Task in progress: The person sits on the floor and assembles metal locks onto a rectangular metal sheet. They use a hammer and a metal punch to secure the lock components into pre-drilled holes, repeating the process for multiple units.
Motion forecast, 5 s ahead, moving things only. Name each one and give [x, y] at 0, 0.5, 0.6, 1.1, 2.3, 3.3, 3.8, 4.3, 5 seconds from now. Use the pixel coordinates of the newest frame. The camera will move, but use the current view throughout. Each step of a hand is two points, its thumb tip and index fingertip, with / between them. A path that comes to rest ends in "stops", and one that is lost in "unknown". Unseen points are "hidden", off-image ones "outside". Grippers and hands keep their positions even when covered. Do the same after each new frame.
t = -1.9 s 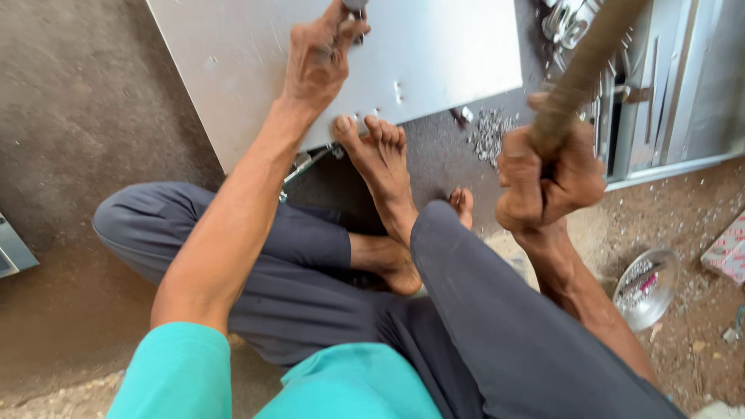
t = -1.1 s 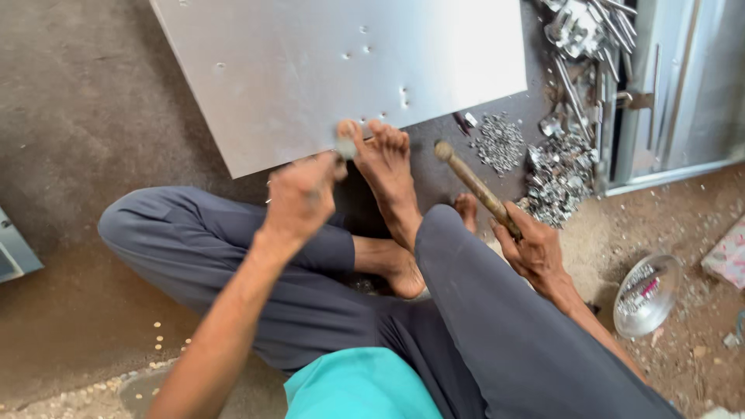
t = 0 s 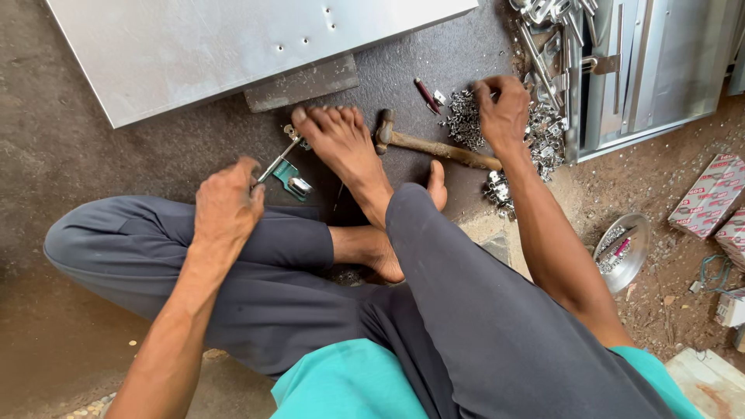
metal latch rod with hasp: [277, 162] [256, 162] [258, 161] [255, 160] [259, 159] [253, 172] [267, 159] stops
small shiny lock bracket: [234, 164] [226, 174] [234, 169] [239, 172] [234, 174] [213, 177] [202, 179] [269, 120] [296, 105]
small metal rivets: hidden hidden hidden [463, 132] hidden hidden [318, 124] [308, 122] [329, 99]
left hand: [262, 187]/[254, 167] [234, 187]/[224, 148] [234, 186]/[225, 147] [234, 180]/[228, 154] [244, 170]/[238, 164] [199, 185]/[189, 176] [209, 198]/[187, 167] [249, 123]/[267, 119] [300, 129]/[298, 112]
right hand: [482, 81]/[485, 86] [450, 132]/[452, 126] [448, 131]/[450, 125] [460, 124]/[465, 120] [419, 138]/[427, 131] [264, 155]/[259, 145] [323, 126]/[327, 125] [315, 126]/[315, 120] [332, 104]/[322, 91]

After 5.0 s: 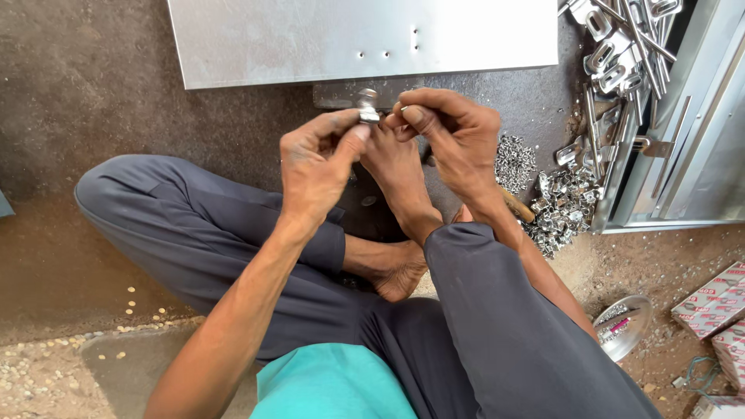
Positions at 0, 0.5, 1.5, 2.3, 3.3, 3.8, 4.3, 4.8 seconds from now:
rectangular sheet-metal tray panel: [363, 29] [363, 29] [384, 27] outside outside outside [289, 13] [302, 4]
wooden-handled hammer: [506, 199] [506, 199] [506, 199] [506, 199] [506, 199] [476, 156] [447, 97] [456, 63]
small shiny lock bracket: [368, 107] [383, 87] hidden hidden hidden hidden hidden hidden
small metal rivets: [403, 109] [396, 79] hidden hidden hidden hidden hidden hidden
left hand: [365, 131]/[367, 114] [366, 89]/[365, 72] [270, 121]/[266, 107] [380, 54]/[385, 84] [328, 42]/[326, 50] [338, 60]/[332, 49] [341, 65]/[323, 46] [341, 61]/[317, 32]
right hand: [404, 115]/[398, 100] [402, 79]/[407, 66] [373, 146]/[382, 107] [402, 50]/[401, 66] [457, 34]/[448, 28] [483, 154]/[496, 143] [467, 165]/[464, 152] [346, 166]/[329, 152]

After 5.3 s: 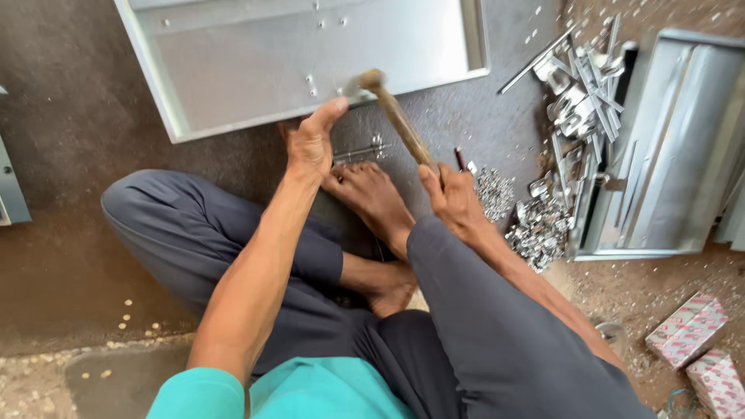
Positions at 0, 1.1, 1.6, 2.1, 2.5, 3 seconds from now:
rectangular sheet-metal tray panel: [309, 47] [366, 22] [378, 31] [378, 30] [389, 21] [389, 21]
wooden-handled hammer: [403, 128] [447, 98] [641, 119] [433, 126] [469, 203] [453, 204]
left hand: [342, 101]/[319, 79] [363, 91]/[340, 68] [358, 95]/[332, 64] [349, 99]/[329, 74] [470, 184]/[481, 167] [470, 170]/[473, 163]
right hand: [375, 186]/[368, 178] [450, 160]/[444, 166] [344, 183]/[330, 172] [436, 171]/[438, 186] [479, 208]/[482, 206] [507, 182]/[507, 183]

